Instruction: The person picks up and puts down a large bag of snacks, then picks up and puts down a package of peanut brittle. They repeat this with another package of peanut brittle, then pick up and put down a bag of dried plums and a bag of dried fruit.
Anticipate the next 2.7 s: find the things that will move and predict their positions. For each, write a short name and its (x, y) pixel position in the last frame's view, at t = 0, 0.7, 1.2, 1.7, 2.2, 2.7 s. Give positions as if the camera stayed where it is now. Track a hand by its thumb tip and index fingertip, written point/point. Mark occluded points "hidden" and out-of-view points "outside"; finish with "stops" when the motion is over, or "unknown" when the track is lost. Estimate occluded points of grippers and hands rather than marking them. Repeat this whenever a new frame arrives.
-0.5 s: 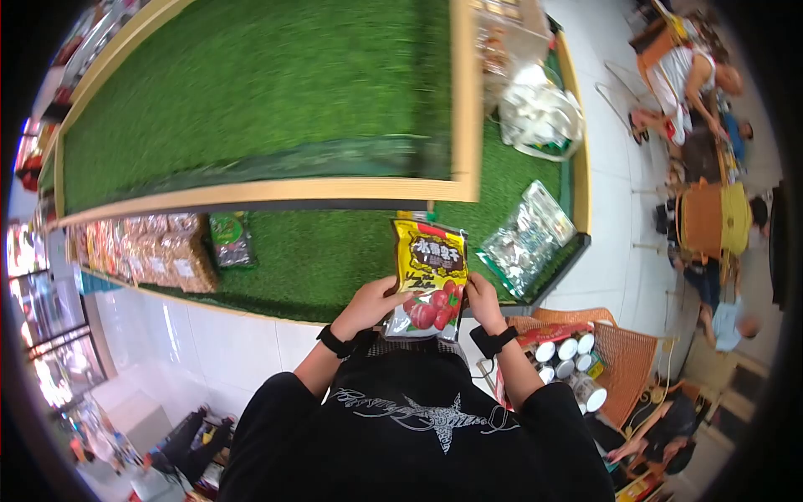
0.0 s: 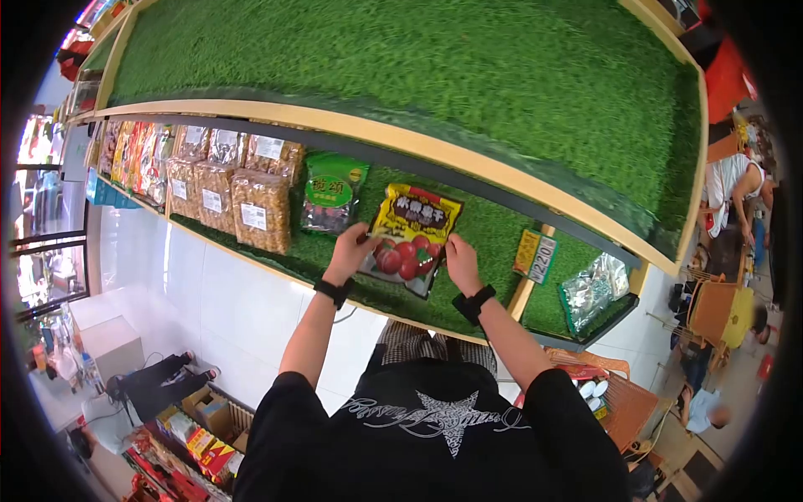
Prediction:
yellow bag of dried plums: (409, 238) (393, 225) (403, 218) stops
left hand: (379, 240)/(369, 240) (363, 244)/(354, 228) (525, 321)/(528, 319) (588, 282)/(582, 276) (576, 278)/(572, 266) (574, 285)/(574, 277)
right hand: (448, 242)/(447, 242) (441, 257)/(448, 260) (542, 293)/(541, 290) (588, 322)/(592, 322) (587, 313)/(589, 319) (588, 323)/(587, 314)

